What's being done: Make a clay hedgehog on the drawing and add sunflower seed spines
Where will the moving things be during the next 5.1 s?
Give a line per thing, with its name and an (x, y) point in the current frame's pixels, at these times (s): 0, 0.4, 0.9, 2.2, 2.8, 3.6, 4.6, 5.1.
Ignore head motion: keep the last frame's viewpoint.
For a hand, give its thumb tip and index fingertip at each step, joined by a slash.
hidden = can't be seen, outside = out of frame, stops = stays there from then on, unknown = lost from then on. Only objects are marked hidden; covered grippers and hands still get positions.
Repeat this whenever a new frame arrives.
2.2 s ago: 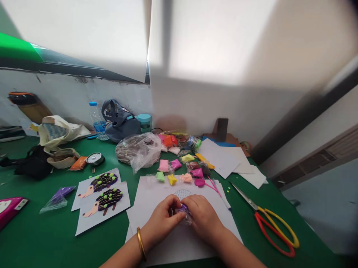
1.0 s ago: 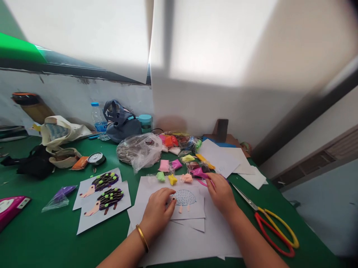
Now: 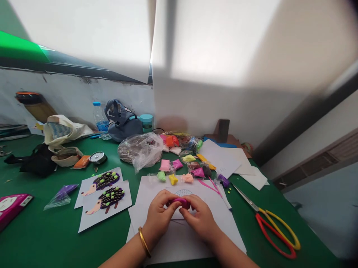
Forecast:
piece of magenta clay: (182, 203) (182, 203) (183, 204) (184, 183) (181, 187) (181, 190) (183, 187) (181, 187)
left hand: (181, 202)/(182, 201) (180, 202)/(183, 202) (182, 204)/(184, 202) (186, 186)/(185, 183) (183, 186)/(183, 186) (183, 187)/(182, 188) (183, 188)/(183, 185) (184, 190)/(181, 182)
right hand: (182, 207)/(178, 204) (183, 208)/(179, 204) (185, 208)/(181, 208) (182, 186)/(181, 184) (182, 187)/(178, 189) (182, 193)/(181, 193) (184, 188)/(182, 190) (185, 186)/(183, 189)

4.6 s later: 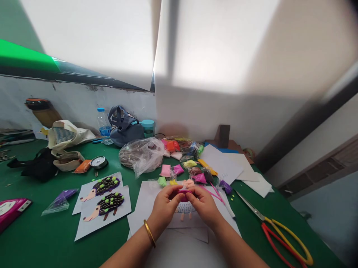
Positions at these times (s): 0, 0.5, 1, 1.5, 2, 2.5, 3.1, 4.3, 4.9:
piece of magenta clay: (184, 193) (182, 192) (179, 192) (179, 192) (182, 201) (186, 198) (184, 194) (193, 191) (184, 200)
left hand: (184, 194)/(184, 191) (185, 196)/(183, 188) (185, 194)/(184, 191) (184, 193)/(184, 191) (190, 206)/(184, 192) outside (186, 201)/(181, 190) outside (183, 202)/(182, 198)
right hand: (185, 193)/(183, 196) (187, 192)/(184, 194) (185, 195)/(183, 188) (186, 194)/(182, 191) (190, 204)/(186, 198) (193, 201)/(191, 196) (191, 197)/(189, 192) (193, 197)/(190, 194) (185, 204)/(184, 205)

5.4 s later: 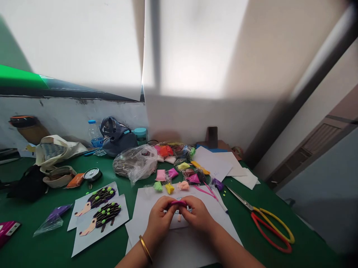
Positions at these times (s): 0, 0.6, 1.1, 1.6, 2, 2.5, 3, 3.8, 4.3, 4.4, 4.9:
left hand: (178, 205)/(179, 205) (178, 204)/(179, 205) (177, 203)/(178, 198) (176, 204)/(178, 204) (177, 202)/(176, 204) (178, 204)/(178, 204) (179, 206)/(179, 204) (177, 204)/(178, 199) (177, 204)/(179, 206) stops

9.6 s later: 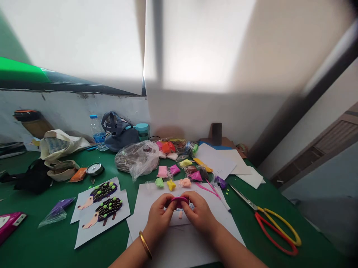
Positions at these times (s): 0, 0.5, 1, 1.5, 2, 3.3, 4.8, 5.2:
piece of magenta clay: (180, 201) (178, 202) (179, 203) (179, 205) (178, 203) (178, 201) (180, 204) (178, 208)
right hand: (183, 202)/(180, 202) (182, 203)/(180, 206) (181, 203)/(179, 209) (179, 206)/(179, 211) (180, 203)/(180, 201) (181, 202)/(179, 202) (180, 207)/(178, 212) (180, 206)/(178, 215)

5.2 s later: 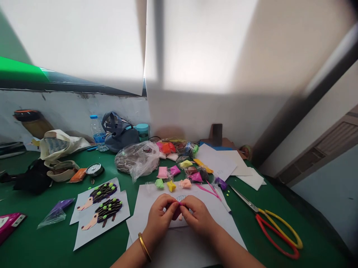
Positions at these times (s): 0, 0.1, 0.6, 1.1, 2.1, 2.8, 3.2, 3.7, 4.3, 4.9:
piece of magenta clay: (178, 210) (178, 211) (179, 211) (179, 203) (180, 201) (182, 202) (181, 205) (180, 207) (179, 208) (179, 212)
right hand: (181, 207)/(178, 216) (181, 207)/(180, 217) (181, 211)/(180, 216) (180, 208)/(180, 207) (181, 204)/(180, 195) (183, 203)/(181, 202) (181, 207)/(179, 207) (180, 208)/(178, 213) (179, 210)/(178, 215) (180, 211)/(177, 218)

